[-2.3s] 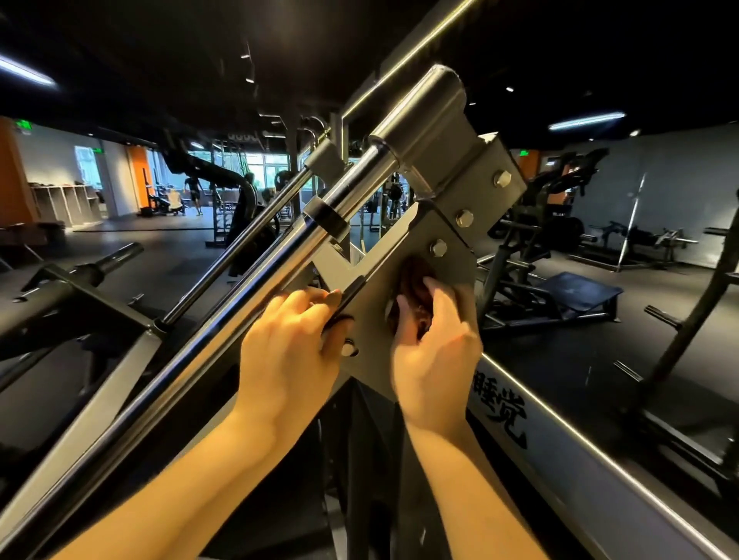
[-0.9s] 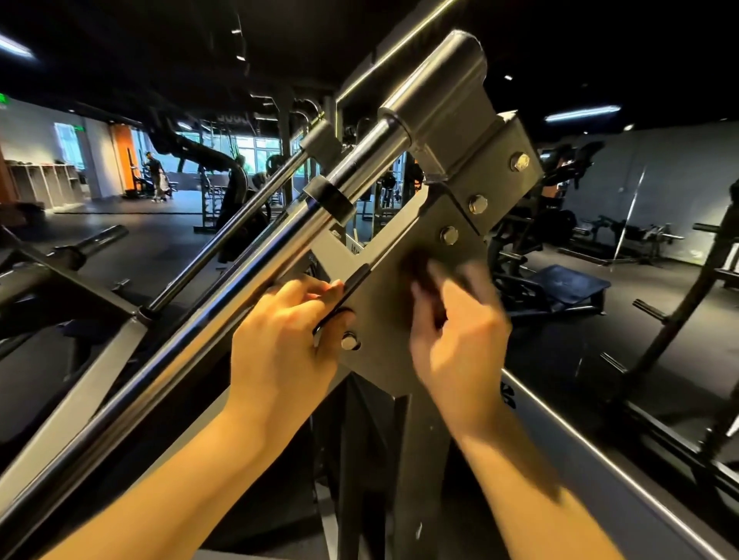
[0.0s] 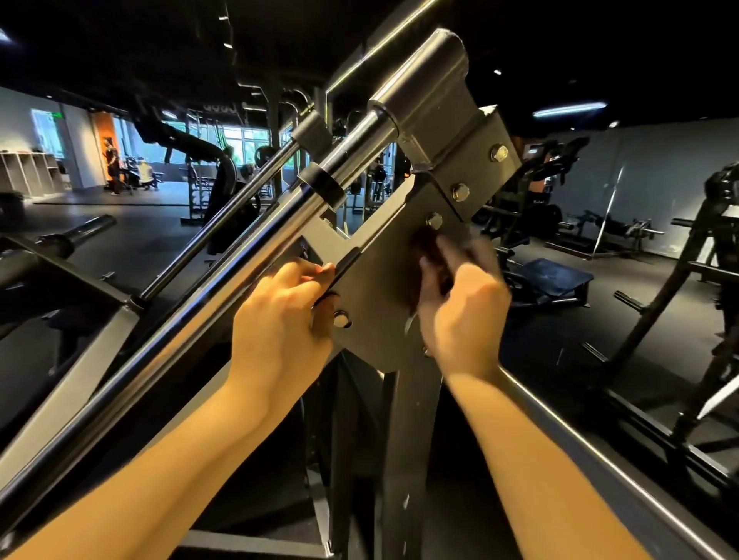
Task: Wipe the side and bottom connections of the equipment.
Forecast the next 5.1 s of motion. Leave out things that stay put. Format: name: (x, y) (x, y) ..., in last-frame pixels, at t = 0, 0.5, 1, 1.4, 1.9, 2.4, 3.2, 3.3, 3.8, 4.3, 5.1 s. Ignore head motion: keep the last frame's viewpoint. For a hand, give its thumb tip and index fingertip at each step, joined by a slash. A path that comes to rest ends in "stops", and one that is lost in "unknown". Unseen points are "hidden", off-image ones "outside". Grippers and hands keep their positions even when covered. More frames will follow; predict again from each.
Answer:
reddish-brown cleaning cloth: (434, 256) (427, 309) (394, 363) (398, 367) (438, 322) (424, 361) (412, 459) (415, 414) (402, 396) (411, 384) (397, 501)
left hand: (328, 300)/(327, 284) (352, 323)/(325, 291) (343, 328)/(320, 286) (343, 328)/(320, 284) (347, 328)/(322, 286) (312, 347)/(311, 306) (376, 360)/(372, 307) (377, 359)/(371, 305) (378, 357)/(365, 305) (379, 380)/(374, 338) (377, 428)/(369, 410)
right hand: (424, 270)/(438, 244) (422, 315)/(432, 294) (392, 386)/(394, 355) (394, 385)/(398, 360) (433, 318)/(444, 304) (412, 368)/(422, 346) (421, 438)/(427, 439) (428, 395)/(434, 394) (418, 380)/(423, 377) (421, 371)/(426, 363) (413, 481)/(421, 485)

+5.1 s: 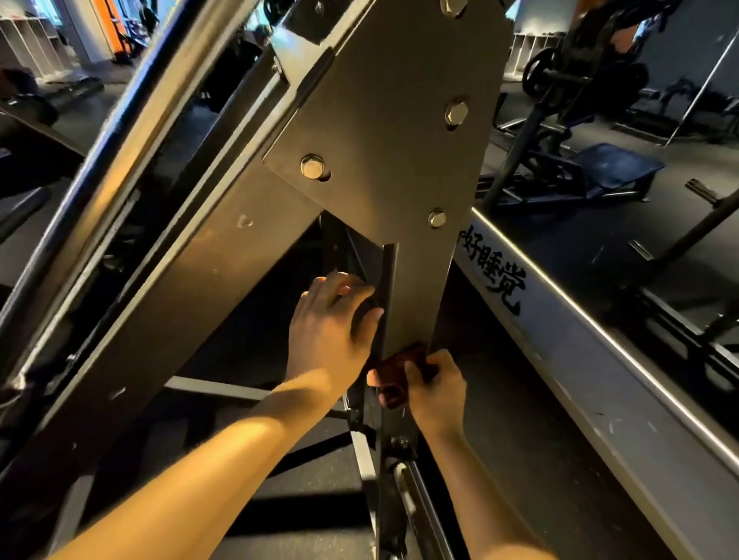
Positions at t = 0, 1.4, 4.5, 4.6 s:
reddish-brown cleaning cloth: (396, 376) (401, 429) (421, 374) (412, 372)
left hand: (373, 307)/(366, 288) (388, 338)/(384, 331) unknown
right hand: (414, 360)/(421, 364) (414, 414)/(415, 414) (424, 370)/(434, 368) (411, 370)/(422, 366)

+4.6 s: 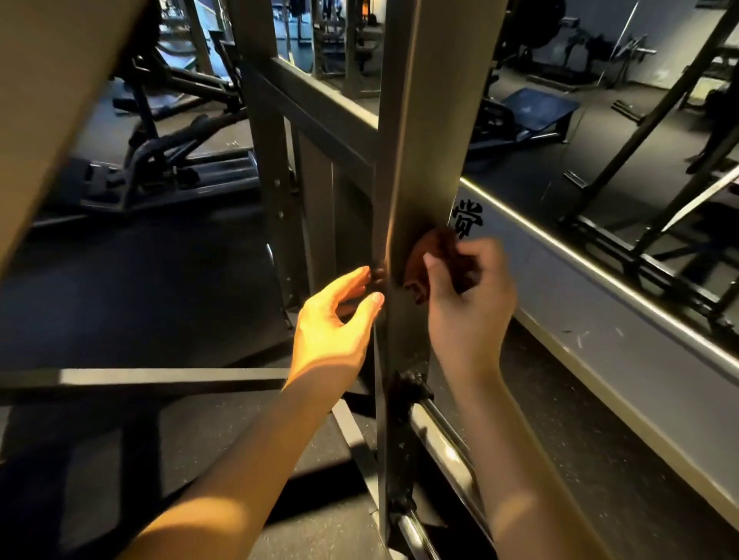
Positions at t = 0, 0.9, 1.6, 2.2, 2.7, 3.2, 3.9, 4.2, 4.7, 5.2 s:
reddish-brown cleaning cloth: (433, 263) (371, 414) (405, 449) (402, 475) (397, 465) (398, 463) (401, 500) (394, 504) (411, 497) (399, 505)
left hand: (378, 295)/(367, 264) (355, 392)/(371, 382) (389, 437)/(377, 404) (388, 437)/(377, 409) (387, 439)/(376, 407) (387, 439)/(374, 408) (388, 443)/(374, 411) (386, 460)/(375, 432) stops
right hand: (430, 261)/(447, 252) (376, 423)/(374, 414) (415, 442)/(416, 436) (410, 464)/(410, 459) (409, 449)/(407, 448) (407, 448)/(408, 446) (409, 494)/(406, 489) (407, 491)/(402, 490) (426, 475)/(432, 469) (399, 505)/(402, 500)

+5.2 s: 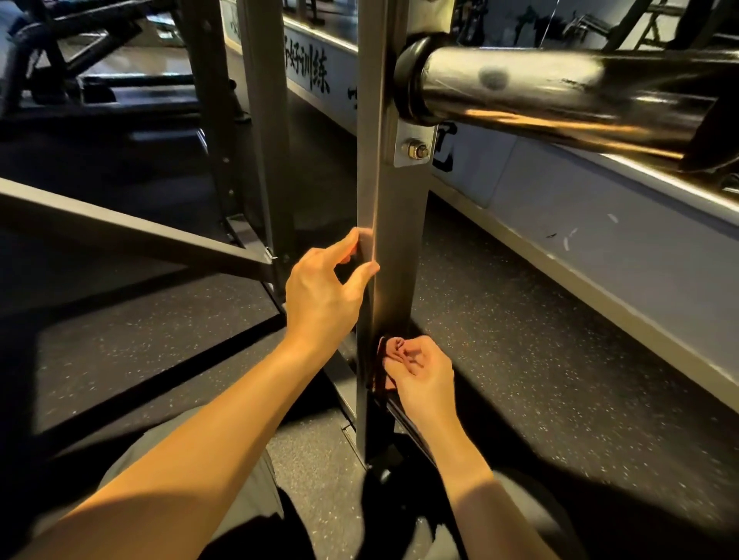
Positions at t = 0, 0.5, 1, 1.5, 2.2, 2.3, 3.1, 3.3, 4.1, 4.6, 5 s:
reddish-brown cleaning cloth: (391, 358) (393, 260) (398, 212) outside hidden hidden hidden hidden hidden hidden hidden
left hand: (373, 265)/(351, 227) (366, 250)/(360, 228) (354, 171)/(360, 149) outside unknown
right hand: (391, 360)/(395, 351) (403, 256)/(411, 248) (410, 202)/(414, 182) outside unknown

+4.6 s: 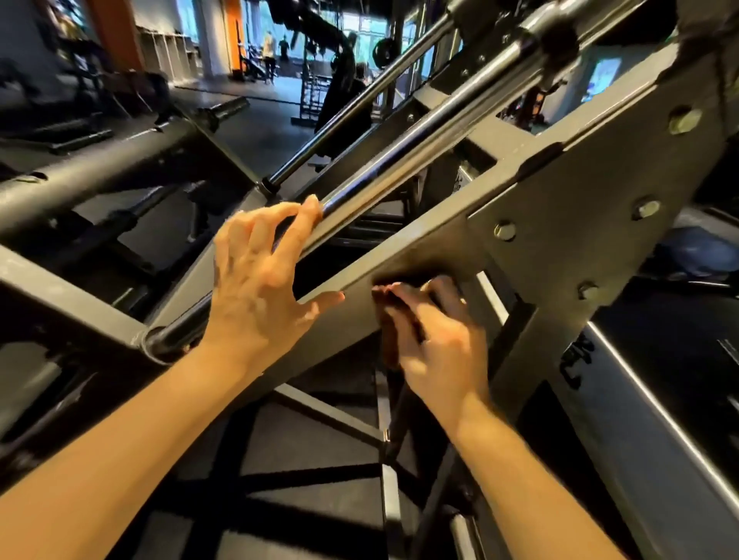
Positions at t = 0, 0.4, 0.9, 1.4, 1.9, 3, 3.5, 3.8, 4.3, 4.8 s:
reddish-brown cleaning cloth: (390, 318) (323, 355) (305, 346) (299, 374) (268, 412) (238, 409) (213, 409) (263, 386) (257, 390) (249, 411)
left hand: (337, 294)/(304, 200) (275, 333)/(257, 306) (253, 366)/(268, 330) (248, 383)/(251, 348) (284, 405)/(284, 389) (218, 397)/(213, 396) (195, 401)/(190, 399) (253, 381)/(244, 377) (248, 378)/(241, 376) (239, 402)/(230, 398)
right hand: (394, 305)/(394, 285) (323, 363)/(320, 351) (312, 353)/(313, 335) (292, 366)/(288, 349) (316, 394)/(305, 369) (330, 332)/(313, 283) (328, 332)/(313, 286) (326, 338)/(311, 292) (315, 358)/(295, 314) (259, 379)/(251, 344)

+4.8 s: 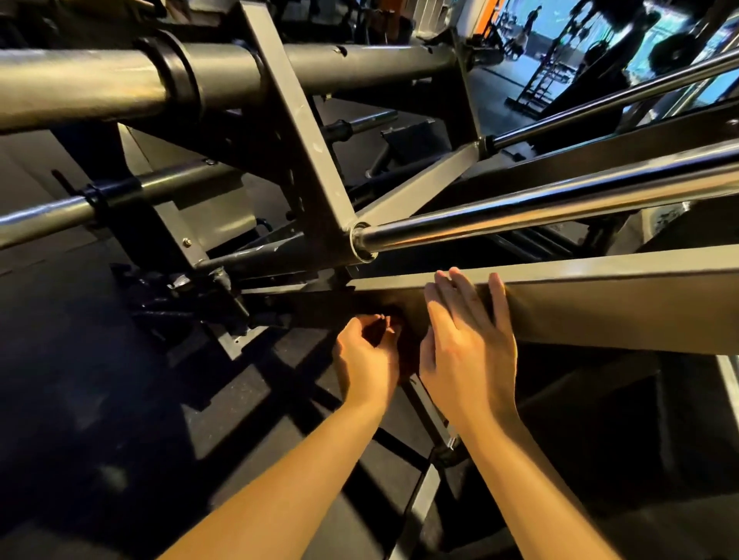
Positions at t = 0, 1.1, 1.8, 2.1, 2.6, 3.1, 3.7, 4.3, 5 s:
reddish-brown cleaning cloth: (393, 341) (307, 324) (310, 326) (322, 326) (312, 315) (328, 334) (334, 223) (336, 172) (341, 192)
left hand: (390, 327)/(382, 319) (298, 305)/(287, 302) (302, 303)/(294, 298) (316, 311)/(308, 302) (303, 294)/(294, 289) (322, 309)/(323, 306) (327, 215)/(330, 204) (291, 125)/(279, 62) (291, 102)/(257, 0)
right hand: (432, 318)/(437, 282) (404, 328)/(403, 294) (384, 334)/(384, 300) (377, 338)/(378, 307) (358, 330)/(359, 311) (357, 338)/(354, 310) (297, 239)/(334, 202) (331, 187)/(333, 174) (331, 230)/(322, 208)

